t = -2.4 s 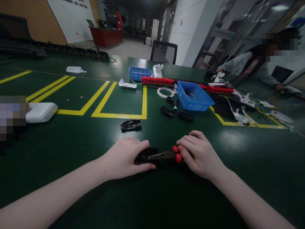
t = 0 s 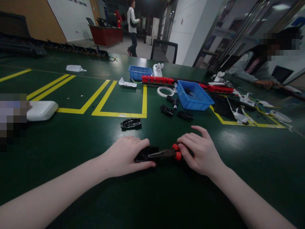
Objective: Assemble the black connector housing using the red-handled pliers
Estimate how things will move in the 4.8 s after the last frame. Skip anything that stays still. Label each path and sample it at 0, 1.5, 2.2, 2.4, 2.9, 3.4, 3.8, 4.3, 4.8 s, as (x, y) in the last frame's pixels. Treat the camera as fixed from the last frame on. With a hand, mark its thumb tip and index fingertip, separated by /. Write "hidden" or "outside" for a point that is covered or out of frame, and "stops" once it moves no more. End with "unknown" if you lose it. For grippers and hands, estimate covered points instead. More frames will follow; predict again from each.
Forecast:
red-handled needle-nose pliers: (174, 153) (180, 147) (178, 139) (174, 139) (180, 137) stops
black connector housing: (146, 154) (146, 154) (145, 147) (149, 147) (150, 146) (153, 145) (147, 139) (147, 150) (145, 153)
small metal pin: hidden hidden hidden hidden hidden (154, 154) (155, 155) (161, 150) hidden
left hand: (156, 164)/(146, 155) (153, 163)/(148, 153) (151, 153)/(156, 138) (148, 141)/(157, 137) (148, 154)/(162, 144) (150, 150)/(157, 138) (149, 141)/(153, 135) (150, 151)/(156, 140) (154, 156)/(158, 146)
right hand: (180, 145)/(178, 147) (185, 141)/(182, 139) (182, 139)/(177, 131) (179, 143)/(174, 136) (171, 154)/(166, 151) (162, 158)/(158, 152) (160, 154)/(159, 155) (170, 153)/(162, 153) (164, 156)/(156, 151)

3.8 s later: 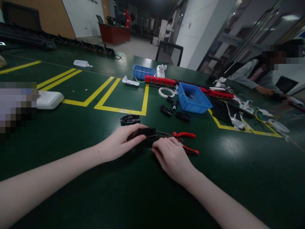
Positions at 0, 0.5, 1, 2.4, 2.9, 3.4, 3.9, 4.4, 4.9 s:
black connector housing: (144, 134) (143, 144) (141, 147) (141, 152) (142, 153) (142, 154) (143, 157) stops
small metal pin: (151, 149) (156, 145) hidden hidden hidden hidden hidden hidden hidden
left hand: (146, 136)/(150, 131) (146, 145)/(152, 137) (149, 150)/(153, 142) (147, 161)/(153, 143) (146, 160)/(151, 146) (146, 162)/(147, 149) (147, 166)/(140, 154) (147, 166)/(140, 156) (147, 167)/(142, 156)
right hand: (155, 149)/(154, 151) (164, 149)/(156, 148) (159, 151)/(151, 146) (159, 150)/(150, 149) (155, 156)/(146, 152) (155, 152)/(148, 146) (155, 152)/(150, 148) (154, 153)/(150, 150) (153, 157)/(149, 157)

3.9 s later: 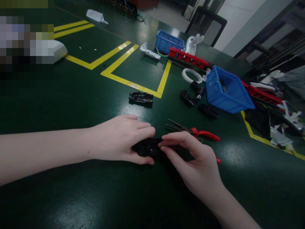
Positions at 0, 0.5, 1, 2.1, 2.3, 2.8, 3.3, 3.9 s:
red-handled needle-nose pliers: (193, 133) (193, 133) (193, 133) (193, 133) (189, 136) (193, 134) (184, 128) (179, 135)
black connector housing: (148, 148) (147, 149) (147, 150) (146, 150) (148, 150) (145, 149) (144, 143) (144, 131)
left hand: (151, 161)/(145, 143) (151, 161)/(145, 145) (151, 162)/(146, 146) (148, 159)/(143, 144) (146, 157)/(142, 143) (141, 154)/(140, 142) (146, 150)/(140, 135) (146, 138)/(137, 129)
right hand: (165, 148)/(161, 141) (164, 150)/(161, 144) (163, 154)/(157, 153) (165, 152)/(158, 150) (179, 145)/(179, 131) (186, 141)/(198, 127) (192, 129)/(189, 116) (189, 131)/(185, 120)

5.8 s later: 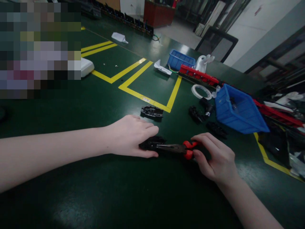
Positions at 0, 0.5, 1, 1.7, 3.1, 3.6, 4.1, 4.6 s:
red-handled needle-nose pliers: (186, 149) (186, 152) (186, 152) (188, 152) (189, 153) (186, 153) (186, 152) (196, 141)
black connector housing: (152, 143) (152, 145) (152, 145) (153, 145) (153, 146) (153, 146) (153, 145) (153, 149)
right hand: (193, 149)/(192, 142) (192, 151)/(190, 145) (193, 149)/(189, 149) (195, 147)/(191, 150) (196, 150)/(192, 152) (194, 149)/(190, 152) (193, 149)/(191, 145) (204, 140)/(202, 136)

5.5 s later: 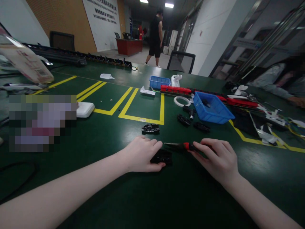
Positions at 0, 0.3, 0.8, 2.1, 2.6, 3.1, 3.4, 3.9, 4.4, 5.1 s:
red-handled needle-nose pliers: (188, 146) (186, 147) (189, 149) (190, 163) (191, 164) (191, 166) (192, 166) (193, 165) (192, 159) (195, 162)
black connector housing: (161, 157) (161, 157) (161, 154) (160, 155) (160, 155) (161, 156) (162, 156) (165, 154) stops
left hand: (164, 164)/(158, 152) (163, 164)/(159, 150) (165, 160)/(158, 151) (163, 164)/(157, 153) (164, 166)/(157, 153) (163, 165)/(157, 154) (164, 165)/(160, 151) (161, 163)/(169, 157) stops
right hand: (196, 149)/(194, 145) (193, 161)/(193, 147) (195, 161)/(198, 142) (200, 173)/(197, 152) (201, 177)/(198, 157) (203, 180)/(197, 156) (204, 179)/(198, 156) (204, 176)/(198, 156) (198, 169)/(192, 147) (196, 170)/(196, 157)

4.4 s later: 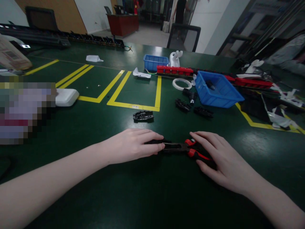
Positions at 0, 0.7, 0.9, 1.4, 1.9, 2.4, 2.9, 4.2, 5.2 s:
red-handled needle-nose pliers: (190, 148) (193, 151) (194, 151) (194, 152) (195, 150) (192, 151) (193, 151) (191, 156) (194, 156)
black connector housing: (158, 142) (159, 142) (159, 142) (161, 142) (163, 140) (162, 141) (158, 144) (160, 147) (160, 151)
left hand: (154, 151)/(163, 147) (155, 151)/(163, 147) (154, 151)/(163, 146) (156, 151)/(164, 145) (157, 151)/(164, 143) (156, 151)/(165, 144) (160, 160)/(166, 135) (165, 158)/(157, 146) (162, 161)/(158, 149)
right hand: (197, 158)/(191, 134) (194, 160)/(195, 146) (195, 160)/(195, 145) (195, 162)/(195, 145) (195, 158)/(196, 144) (193, 162)/(194, 146) (192, 160)/(194, 146) (190, 163)/(189, 133) (196, 159)/(194, 153)

